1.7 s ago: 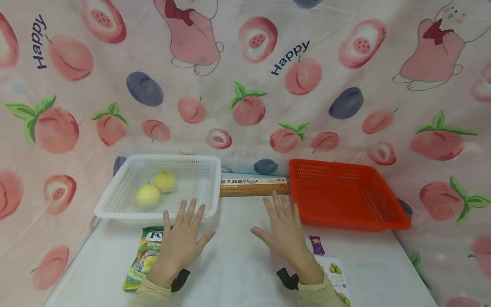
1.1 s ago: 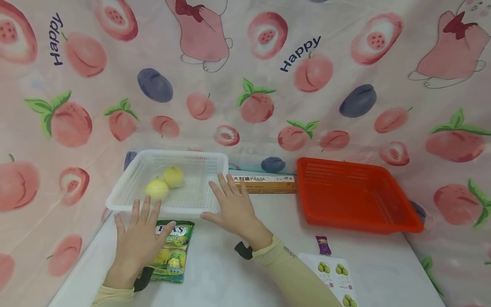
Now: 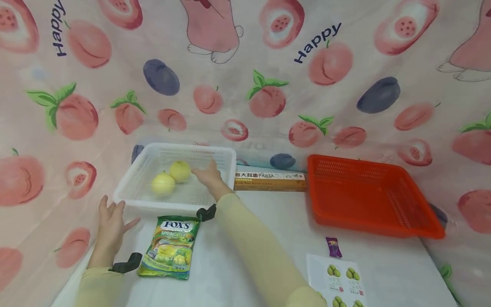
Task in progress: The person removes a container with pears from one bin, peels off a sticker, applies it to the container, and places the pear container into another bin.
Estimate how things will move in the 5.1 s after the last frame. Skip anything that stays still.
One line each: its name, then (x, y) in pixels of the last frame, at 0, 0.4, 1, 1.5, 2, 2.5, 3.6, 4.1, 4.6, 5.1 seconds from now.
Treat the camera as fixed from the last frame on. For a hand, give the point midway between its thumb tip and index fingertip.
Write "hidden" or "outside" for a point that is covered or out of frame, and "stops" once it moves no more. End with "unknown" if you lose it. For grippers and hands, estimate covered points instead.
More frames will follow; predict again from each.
clear plastic container with two pears: (183, 177) (183, 177) (182, 178) (180, 178) (179, 176) (179, 170) (253, 184) (271, 215) (269, 231) (270, 229)
right hand: (206, 164) (209, 174) (205, 172) (203, 172) (205, 171) (209, 165) (294, 185) (312, 219) (309, 236) (309, 234)

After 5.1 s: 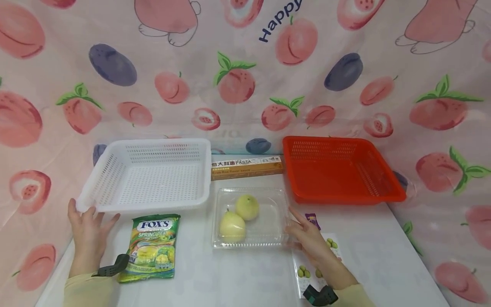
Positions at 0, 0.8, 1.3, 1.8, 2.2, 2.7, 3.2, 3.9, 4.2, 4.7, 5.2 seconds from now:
white pear label sticker: (315, 250) (315, 250) (315, 250) (315, 250) (316, 248) (317, 250) (314, 235) (273, 208) (260, 204) (254, 207) (254, 209)
left hand: (85, 201) (171, 216) (210, 223) (219, 221) (220, 222) (220, 221) (217, 221) (238, 207) (250, 205) stops
right hand: (288, 216) (326, 222) (321, 240) (317, 245) (318, 245) (323, 241) (320, 225) (281, 201) (268, 197) (263, 201) (261, 203)

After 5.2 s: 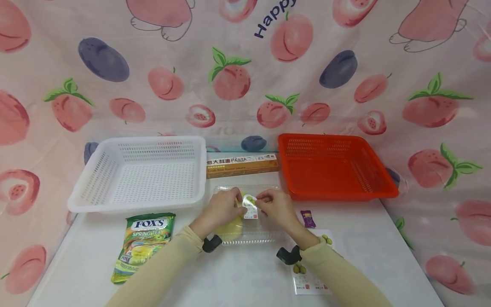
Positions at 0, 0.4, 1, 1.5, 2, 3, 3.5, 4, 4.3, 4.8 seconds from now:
clear plastic container with two pears: (247, 215) (247, 215) (247, 215) (247, 215) (247, 215) (249, 214) (249, 213) (250, 212) (255, 209) (269, 189)
white pear label sticker: (250, 206) (250, 207) (250, 207) (250, 207) (250, 207) (250, 207) (251, 206) (252, 205) (255, 201) (267, 180)
left hand: (245, 207) (248, 208) (234, 203) (209, 218) (209, 218) (216, 215) (217, 215) (216, 215) (217, 212) (228, 191)
right hand: (257, 200) (256, 200) (270, 194) (342, 173) (385, 171) (393, 184) stops

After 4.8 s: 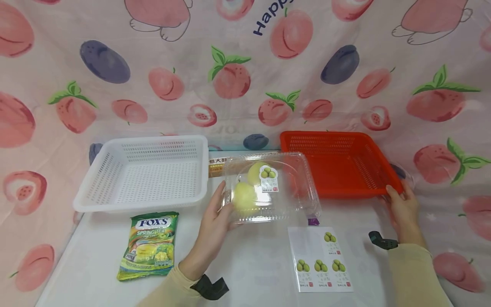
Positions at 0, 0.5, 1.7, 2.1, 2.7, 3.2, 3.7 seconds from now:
clear plastic container with two pears: (270, 188) (298, 166) (339, 155) (340, 162) (337, 165) (336, 165) (333, 166)
white pear label sticker: (269, 178) (295, 156) (338, 145) (341, 153) (337, 155) stops
left hand: (229, 190) (258, 166) (308, 152) (313, 157) (311, 158) stops

